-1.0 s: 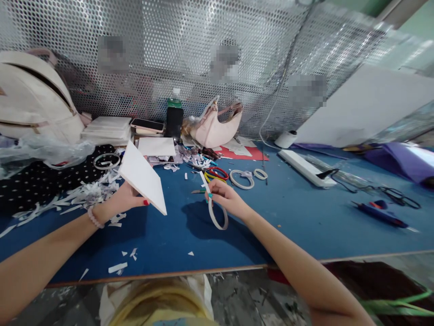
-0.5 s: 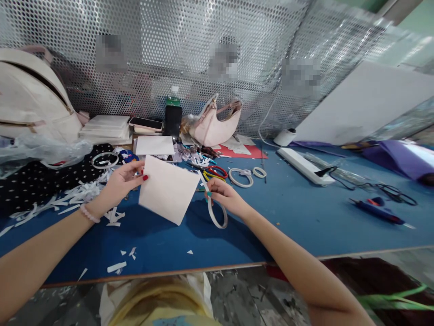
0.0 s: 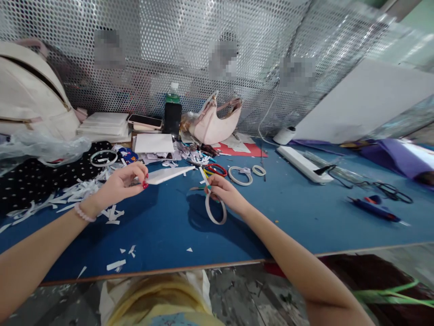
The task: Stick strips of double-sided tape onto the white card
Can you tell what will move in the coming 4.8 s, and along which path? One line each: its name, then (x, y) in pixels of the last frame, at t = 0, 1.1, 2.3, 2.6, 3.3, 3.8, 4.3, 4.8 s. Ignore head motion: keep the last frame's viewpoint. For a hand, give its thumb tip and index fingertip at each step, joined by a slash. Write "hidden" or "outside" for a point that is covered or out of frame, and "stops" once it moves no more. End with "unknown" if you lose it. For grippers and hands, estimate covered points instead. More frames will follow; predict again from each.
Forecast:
white card: (167, 175) (171, 192) (162, 203) stops
large roll of double-sided tape: (216, 208) (213, 208) (211, 231) (209, 217) (212, 221) (216, 205) (215, 205) (214, 208)
left hand: (147, 187)/(140, 186) (152, 191)/(159, 174) (167, 211)/(168, 217) (165, 210)/(166, 216) (164, 204)/(162, 209) (157, 205)/(157, 210) (157, 215)/(153, 222) (162, 224)/(168, 230)
right hand: (208, 189)/(210, 185) (205, 189)/(208, 185) (194, 221)/(193, 220) (194, 204)/(195, 200) (193, 204)/(190, 203) (205, 190)/(209, 195) (214, 192)/(217, 195) (182, 218)/(176, 210)

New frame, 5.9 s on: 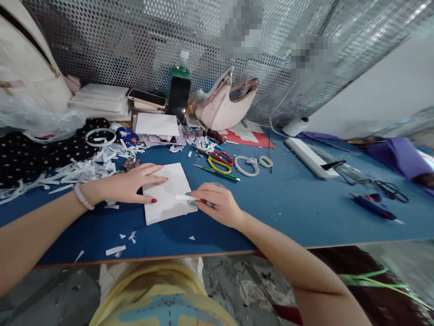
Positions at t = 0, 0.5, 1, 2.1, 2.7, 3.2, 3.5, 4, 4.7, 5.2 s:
left hand: (153, 199)/(167, 180) (162, 210)/(174, 191) (164, 215)/(175, 191) (164, 220)/(176, 191) (163, 225)/(176, 191) (162, 231)/(176, 191) (162, 230)/(176, 191) (161, 230)/(176, 191) stops
right hand: (194, 200)/(185, 199) (176, 223)/(172, 221) (173, 223)/(170, 223) (173, 222)/(171, 223) (174, 223)/(170, 224) (173, 223)/(170, 224) (174, 223)/(170, 224) (174, 223)/(170, 224) (193, 198)/(183, 200) (192, 202)/(195, 202)

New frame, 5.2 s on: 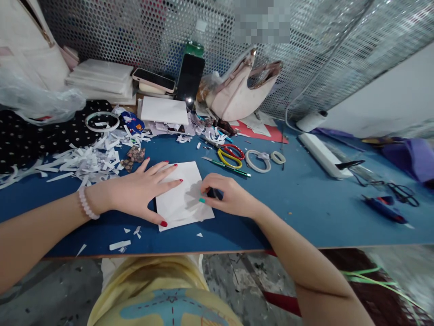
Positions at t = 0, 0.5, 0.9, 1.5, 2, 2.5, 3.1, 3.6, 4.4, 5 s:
white card: (182, 195) (183, 195) (183, 195) (183, 193) (188, 190) stops
large roll of double-sided tape: (229, 197) (236, 200) (243, 200) (255, 199) (262, 198) (307, 223) (260, 189) (258, 190) (258, 190) (256, 198)
right hand: (201, 197)/(204, 197) (212, 199)/(216, 203) (220, 203)/(226, 208) (224, 198)/(225, 196) (229, 195)/(233, 195) (252, 207)/(259, 217) (222, 191)/(230, 192) (221, 191)/(228, 192) (221, 191)/(228, 192) (210, 197)/(226, 192)

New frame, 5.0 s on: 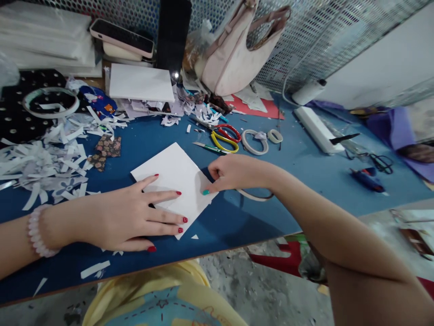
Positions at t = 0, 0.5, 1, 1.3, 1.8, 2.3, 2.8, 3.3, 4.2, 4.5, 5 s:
white card: (176, 188) (176, 188) (176, 188) (190, 155) (187, 164) (161, 173) (158, 172) (149, 167) (145, 165) stops
large roll of double-sided tape: (255, 190) (251, 195) (258, 190) (289, 176) (282, 180) (251, 202) (234, 200) (225, 231) (222, 225) stops
green craft knife: (217, 151) (217, 151) (217, 151) (217, 151) (217, 151) (217, 151) (217, 151) (217, 151) (217, 150) (214, 150) (212, 167)
left hand: (157, 248)/(179, 237) (155, 245)/(178, 237) (155, 240)/(171, 237) (156, 227)/(179, 225) (137, 180)/(162, 172) (151, 220)/(173, 201) (156, 206)/(176, 199) (153, 198)/(169, 188) (152, 196)/(167, 184) stops
right hand: (203, 191)/(220, 184) (203, 191)/(218, 183) (216, 183)/(219, 182) (239, 137)/(244, 138) (229, 190)/(216, 191) (205, 202)/(195, 196) (210, 207)/(198, 198) (219, 209)/(210, 204) (216, 150)/(210, 149) (211, 149)/(208, 150) (211, 165)/(199, 167)

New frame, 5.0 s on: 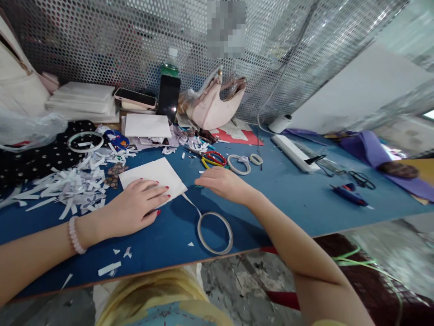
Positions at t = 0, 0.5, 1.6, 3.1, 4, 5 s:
white card: (153, 184) (153, 184) (153, 184) (176, 171) (163, 162) (164, 175)
large roll of double-sided tape: (215, 233) (215, 233) (215, 233) (210, 213) (197, 202) (214, 193)
green craft knife: (205, 186) (204, 184) (209, 171) (215, 172) stops
left hand: (158, 208)/(169, 199) (158, 208)/(169, 200) (155, 209)/(170, 201) (152, 187)/(151, 166) (151, 181)/(155, 160) (138, 171)/(140, 169)
right hand: (203, 183)/(194, 186) (204, 181)/(195, 185) (211, 173)/(201, 175) (207, 192)/(202, 184) (211, 188)/(202, 173) (224, 169)/(219, 166)

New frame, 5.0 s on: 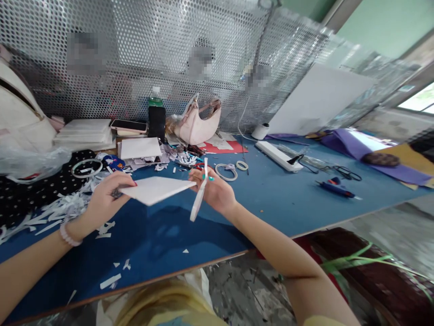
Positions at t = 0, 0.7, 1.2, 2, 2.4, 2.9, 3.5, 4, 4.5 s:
white card: (156, 189) (160, 214) (157, 214) (157, 214) (157, 214) (152, 222) stops
large roll of double-sided tape: (198, 200) (192, 203) (181, 226) (180, 224) (180, 211) (179, 215) (194, 202) (197, 203) (179, 207)
left hand: (134, 188)/(135, 187) (135, 204)/(147, 211) (153, 212)/(159, 206) (152, 213)/(154, 219) (149, 208)/(148, 212) (149, 203)/(148, 204) (138, 197)/(130, 203) (120, 176)/(121, 181) (141, 216)/(153, 218)
right hand: (204, 178)/(202, 176) (196, 186)/(199, 185) (172, 222)/(165, 223) (170, 246)/(163, 219) (178, 224)/(169, 205) (179, 223)/(170, 208) (192, 208)/(189, 200) (195, 210)/(191, 202) (174, 213)/(167, 206)

